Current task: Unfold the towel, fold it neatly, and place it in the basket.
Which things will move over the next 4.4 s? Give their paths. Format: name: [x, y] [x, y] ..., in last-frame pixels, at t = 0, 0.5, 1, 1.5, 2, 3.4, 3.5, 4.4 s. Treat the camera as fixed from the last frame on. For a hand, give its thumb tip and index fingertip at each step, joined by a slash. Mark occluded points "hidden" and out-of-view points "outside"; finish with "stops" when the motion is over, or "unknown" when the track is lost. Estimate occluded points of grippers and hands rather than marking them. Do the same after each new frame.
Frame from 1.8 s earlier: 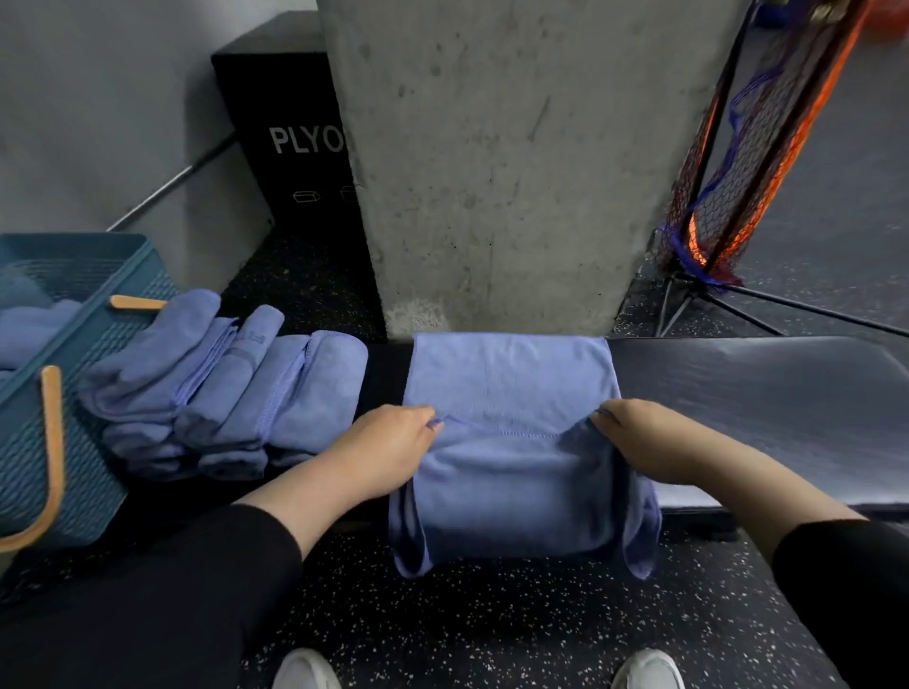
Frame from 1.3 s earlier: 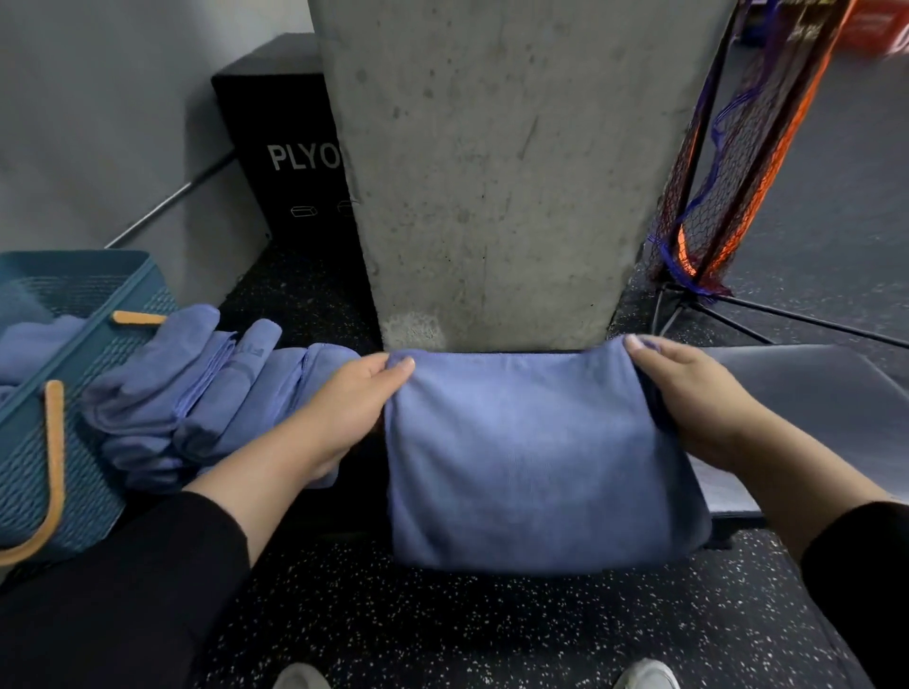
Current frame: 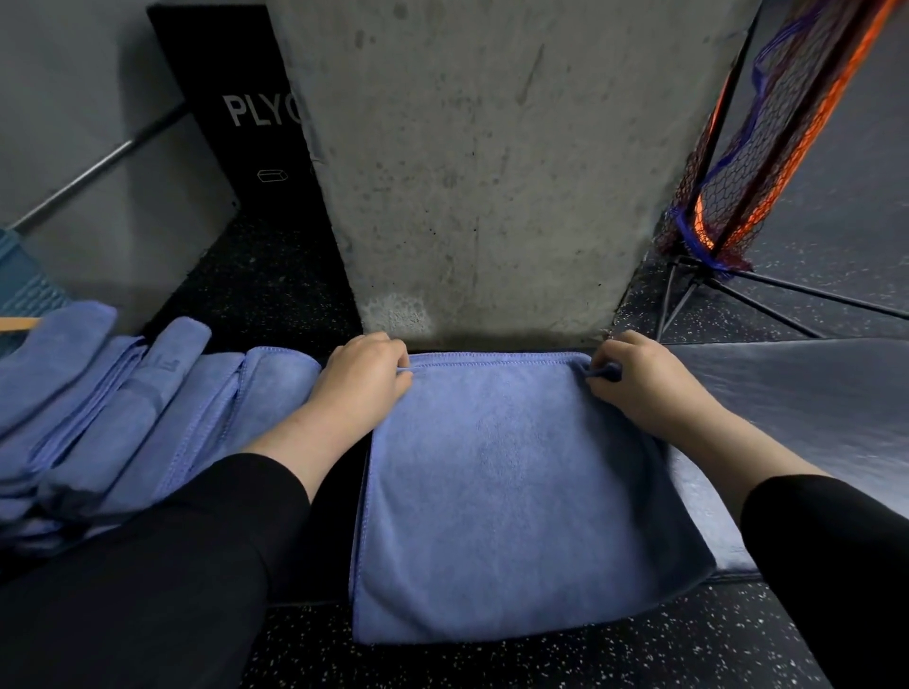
blue towel with yoga fitness print: [517, 493] [518, 491] [524, 474] [497, 528] [437, 583] [403, 575] [403, 572] [494, 517]
left hand: [402, 367]/[399, 368] [397, 360]/[384, 369] [368, 325]/[345, 342] [253, 354]/[210, 368] [216, 356]/[176, 378] [352, 453]/[316, 472] [356, 450]/[321, 471] [380, 415]/[362, 420]
right hand: [591, 384]/[594, 374] [593, 367]/[600, 367] [659, 323]/[669, 330] [748, 377]/[780, 376] [689, 472]/[682, 475] [524, 523]/[489, 528] [526, 516]/[489, 523] [593, 400]/[584, 405]

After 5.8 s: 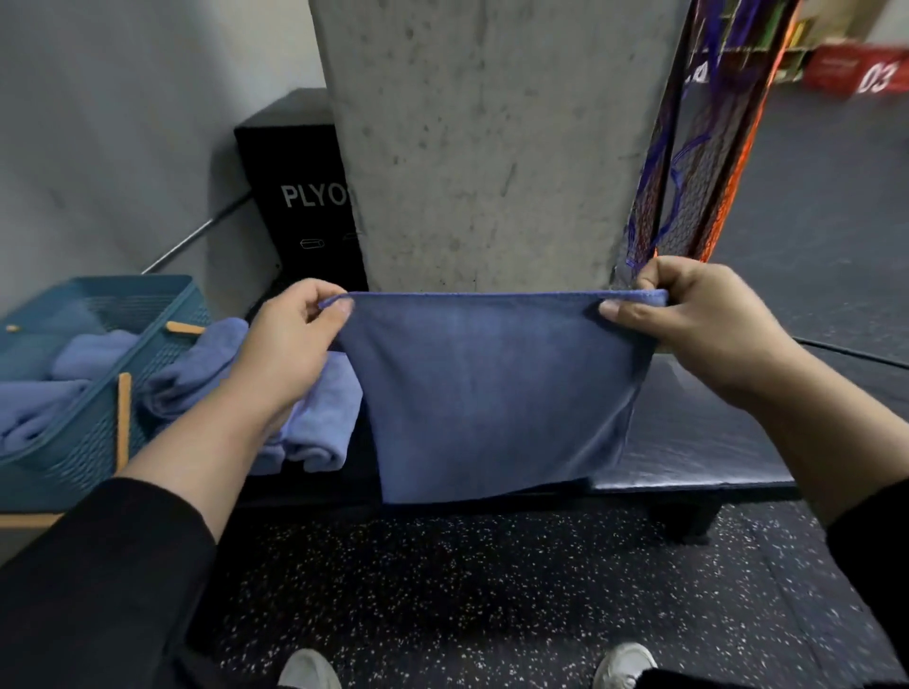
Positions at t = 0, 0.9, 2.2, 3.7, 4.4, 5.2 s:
blue towel with yoga fitness print: [497, 391] [500, 421] [482, 424] [486, 426] [478, 416] [487, 445]
left hand: [342, 301]/[351, 306] [437, 314]/[429, 292] [387, 493]/[399, 478] [448, 448]/[444, 408] [430, 515]/[437, 470] [438, 450]/[421, 464]
right hand: [599, 305]/[647, 309] [566, 321]/[590, 301] [592, 473]/[570, 459] [540, 416]/[532, 398] [547, 483]/[510, 462] [521, 436]/[530, 452]

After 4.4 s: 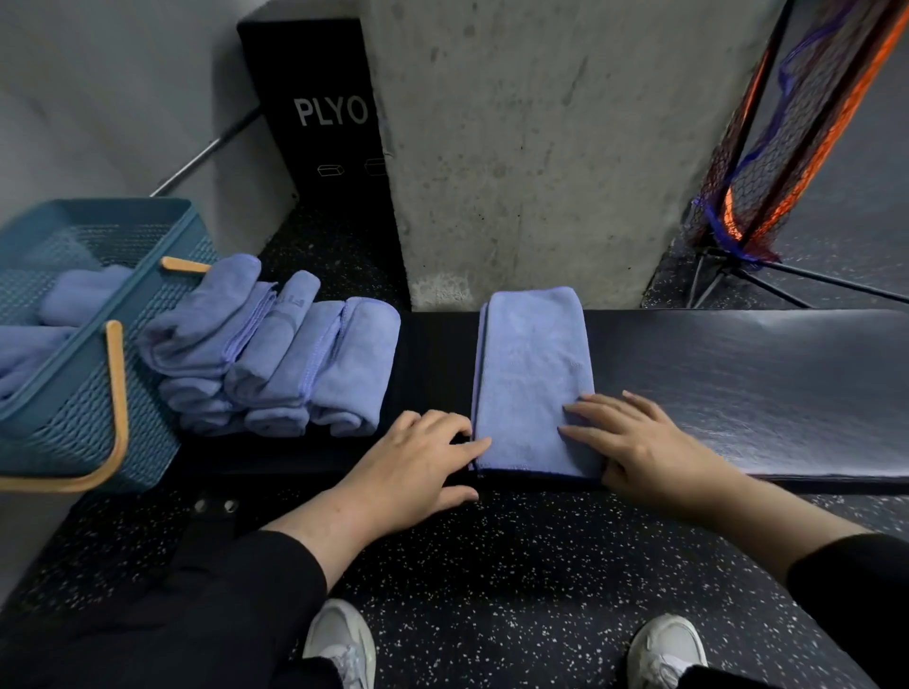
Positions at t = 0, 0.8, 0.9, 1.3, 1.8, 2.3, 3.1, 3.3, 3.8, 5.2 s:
blue towel with yoga fitness print: [534, 381] [556, 424] [555, 433] [550, 409] [550, 415] [549, 416] [555, 406] [552, 406] [548, 406] outside
left hand: [477, 494]/[484, 441] [495, 427]/[471, 440] [496, 413]/[480, 430] [503, 346]/[491, 337] [532, 425]/[532, 374] [527, 481]/[519, 402] [509, 396]/[527, 371] [531, 410]/[531, 367] [535, 434]/[521, 364] outside
right hand: [617, 465]/[569, 435] [599, 414]/[607, 433] [599, 403]/[597, 422] [586, 358]/[600, 366] [575, 424]/[568, 375] [581, 481]/[571, 433] [589, 387]/[580, 386] [575, 401]/[561, 381] [574, 436]/[553, 381] [27, 184]/[35, 177]

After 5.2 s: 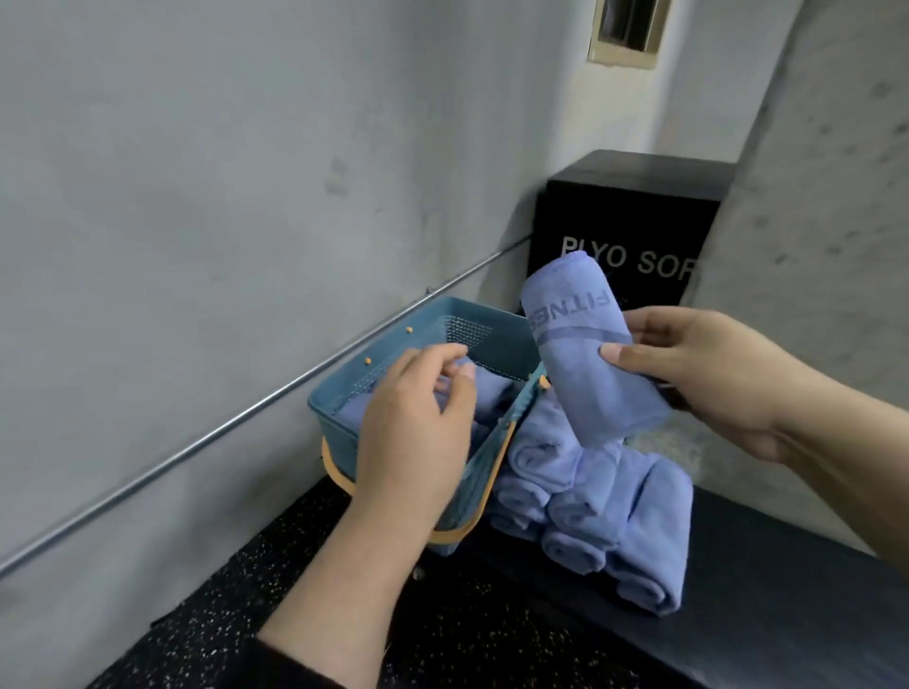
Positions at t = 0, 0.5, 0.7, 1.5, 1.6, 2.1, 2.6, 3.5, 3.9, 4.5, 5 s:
blue towel with yoga fitness print: [591, 348] [450, 369] [453, 380] stops
rolled blue towel: [547, 440] [547, 440] [547, 440] [547, 440] [547, 440] [551, 429] [604, 392] [499, 303] [470, 345] stops
left hand: [464, 366]/[465, 352] [388, 404]/[385, 394] [398, 401]/[398, 379] [567, 463]/[570, 453] [572, 482]/[568, 440] [546, 486]/[557, 460] [581, 387]/[563, 375] [445, 383]/[433, 357] [453, 382]/[441, 359] [593, 420]/[596, 411] [631, 527]/[617, 497]
right hand: [603, 352]/[591, 341] [459, 355]/[460, 355] [462, 364]/[461, 366] [605, 432]/[616, 445] [583, 429]/[595, 450] [544, 415]/[567, 443] [605, 379]/[618, 411] [500, 294]/[514, 295] [479, 348]/[491, 346] [636, 379]/[645, 396] [640, 518]/[655, 537]

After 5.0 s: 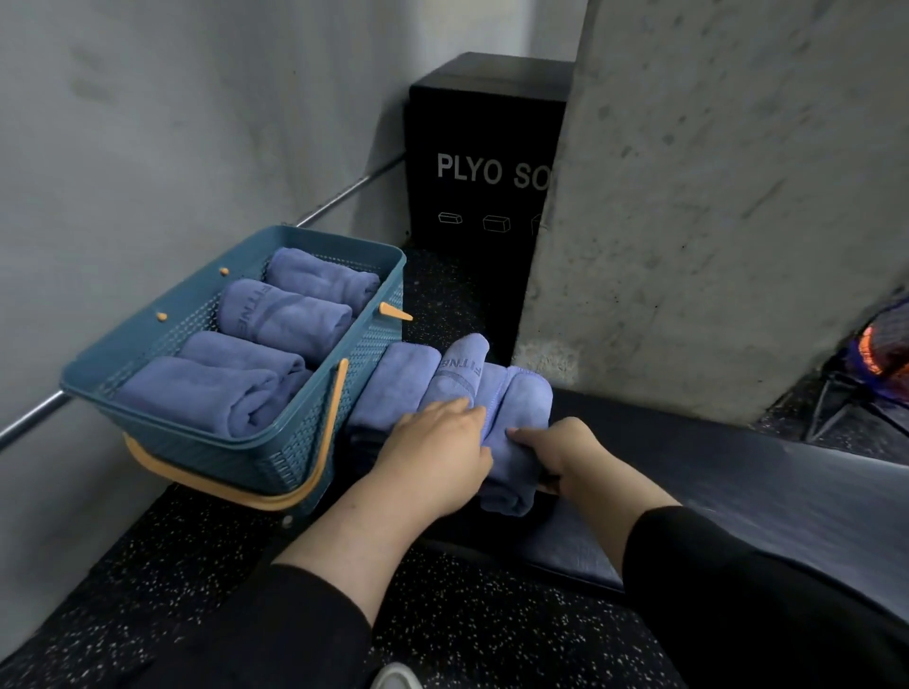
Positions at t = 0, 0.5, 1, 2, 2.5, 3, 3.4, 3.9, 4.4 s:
folded blue towel with stitched edge: [518, 438] [558, 381] [424, 325] [296, 273] [305, 268] stops
pair of blue towels with fitness print: [464, 381] [464, 381] [464, 381] [464, 381] [464, 381] [467, 388] [475, 362] [369, 315] [173, 371]
left hand: [484, 444]/[475, 416] [506, 340]/[495, 357] [378, 243]/[372, 259] [191, 272]/[194, 253] [432, 374]/[432, 395] [438, 413]/[446, 431] [442, 341]/[427, 329] [304, 248]/[295, 240] [15, 326]/[19, 312]
right hand: [504, 430]/[522, 444] [554, 375]/[552, 365] [438, 347]/[434, 318] [297, 245]/[294, 234] [463, 379]/[496, 410] [452, 383]/[468, 403] [477, 347]/[480, 358] [381, 296]/[369, 288] [166, 332]/[178, 337]

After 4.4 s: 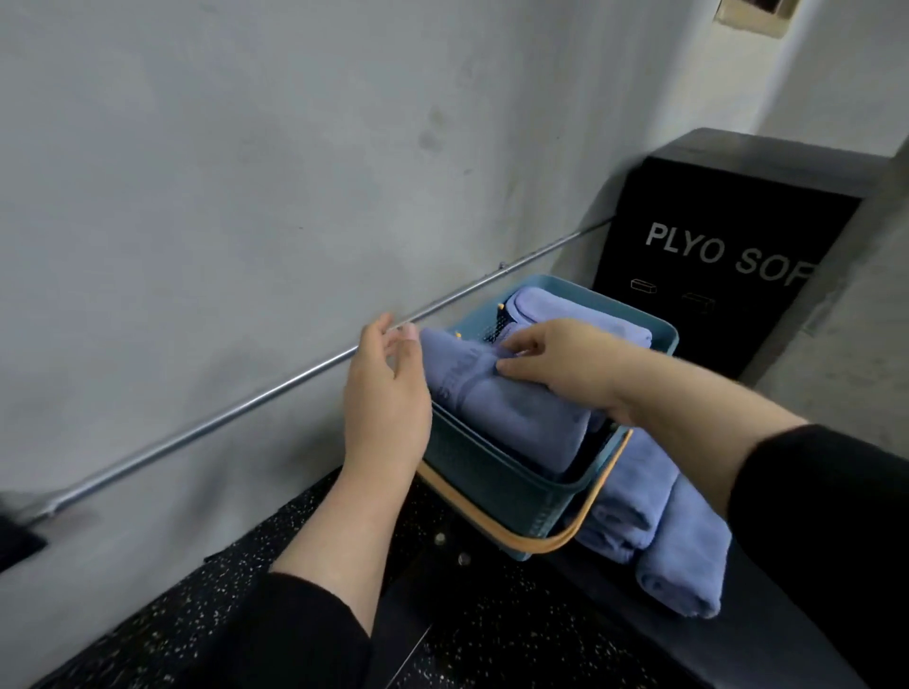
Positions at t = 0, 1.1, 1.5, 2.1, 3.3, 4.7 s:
pair of blue towels with fitness print: [500, 398] [517, 408] stops
rolled blue towel: [686, 551] [686, 551] [686, 551] [751, 539] [526, 356] [547, 361]
wide folded blue towel bundle: [632, 490] [632, 490] [632, 490] [632, 490] [632, 490] [647, 463]
left hand: [406, 328]/[397, 315] [726, 426]/[738, 404] [692, 592]/[687, 573] [743, 556]/[727, 542] [511, 351]/[506, 355] [574, 388]/[575, 350]
right hand: [495, 361]/[496, 366] [804, 459]/[800, 458] [708, 540]/[706, 573] [717, 523]/[711, 540] [551, 358]/[544, 358] [631, 449]/[615, 479]

